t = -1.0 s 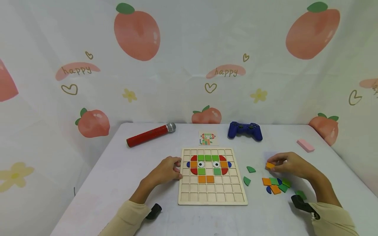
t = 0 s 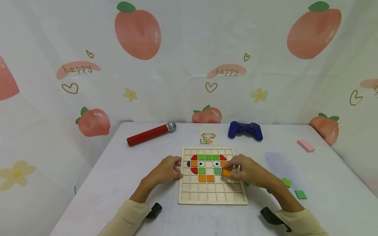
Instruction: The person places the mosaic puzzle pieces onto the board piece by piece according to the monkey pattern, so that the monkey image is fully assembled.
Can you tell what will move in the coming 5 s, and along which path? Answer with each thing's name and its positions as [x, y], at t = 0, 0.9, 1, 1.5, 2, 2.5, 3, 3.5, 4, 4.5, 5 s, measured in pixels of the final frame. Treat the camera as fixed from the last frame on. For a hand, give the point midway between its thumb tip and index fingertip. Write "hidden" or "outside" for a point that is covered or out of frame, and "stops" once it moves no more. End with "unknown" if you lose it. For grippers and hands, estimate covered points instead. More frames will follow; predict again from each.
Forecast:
orange square tile: [226, 172] [212, 186] stops
orange square tile: [267, 181] [267, 181] [267, 181] [267, 181] [267, 181] [267, 181] [267, 181] [267, 181] [267, 179] [262, 177] [242, 176]
right hand: [225, 175] [209, 188] [209, 188] [208, 188] [209, 186] [230, 179] [255, 180] [261, 180] [265, 181] [261, 180] [239, 179]

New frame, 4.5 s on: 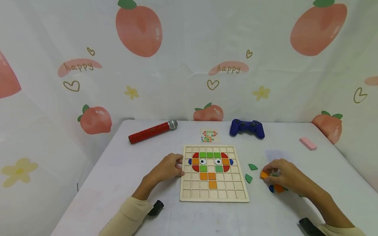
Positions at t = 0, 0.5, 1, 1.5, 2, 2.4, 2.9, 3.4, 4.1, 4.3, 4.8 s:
orange square tile: [264, 175] [243, 174] [222, 181] [214, 191] [214, 194] stops
right hand: [262, 178] [241, 177] [219, 185] [212, 194] [211, 197] [211, 198] [219, 194] [246, 184] [279, 180] [282, 182] [287, 183]

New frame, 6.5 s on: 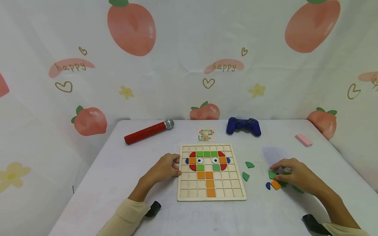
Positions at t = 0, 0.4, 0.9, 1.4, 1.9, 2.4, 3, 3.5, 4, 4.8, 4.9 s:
mint green square tile: [272, 174] [272, 173] [255, 174] [225, 179] [205, 188] [202, 191] stops
right hand: [271, 176] [270, 175] [253, 177] [222, 182] [201, 193] [198, 196] [205, 192] [238, 182] [271, 179] [296, 184] [298, 185]

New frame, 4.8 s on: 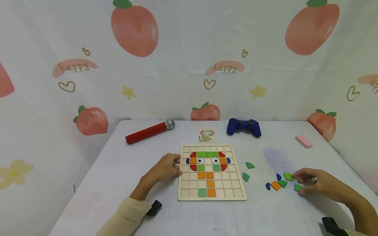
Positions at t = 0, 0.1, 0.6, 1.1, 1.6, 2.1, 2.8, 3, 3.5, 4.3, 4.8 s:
mint green square tile: [299, 188] [299, 188] [300, 187] [292, 180] [264, 179] [235, 176] [208, 178] [205, 179] [202, 182] stops
right hand: [296, 185] [298, 186] [300, 187] [291, 182] [263, 182] [232, 178] [206, 181] [202, 183] [199, 185] [202, 183] [223, 173]

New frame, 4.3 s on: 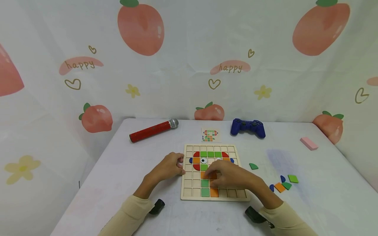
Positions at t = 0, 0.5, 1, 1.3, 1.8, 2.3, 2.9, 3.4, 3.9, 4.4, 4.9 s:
green quarter-circle tile: [253, 167] [253, 167] [253, 167] [253, 167] [253, 166] [251, 166] [235, 173] [223, 182] [221, 184] stops
right hand: [205, 183] [227, 173] [245, 166] [251, 167] [251, 170] [249, 169] [233, 175] [221, 185] [218, 186] [218, 187] [227, 179]

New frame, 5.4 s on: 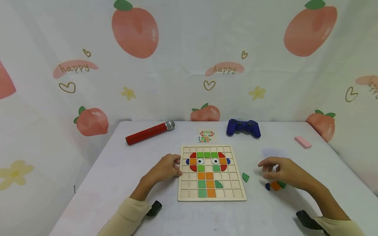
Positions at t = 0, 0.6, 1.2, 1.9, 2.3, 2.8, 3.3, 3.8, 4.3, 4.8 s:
lime green square tile: [288, 176] [287, 176] [288, 176] [270, 171] [245, 170] [216, 175] [197, 181] [194, 183] stops
right hand: [259, 174] [285, 176] [287, 178] [268, 173] [243, 172] [214, 178] [195, 185] [190, 187] [190, 187] [203, 182]

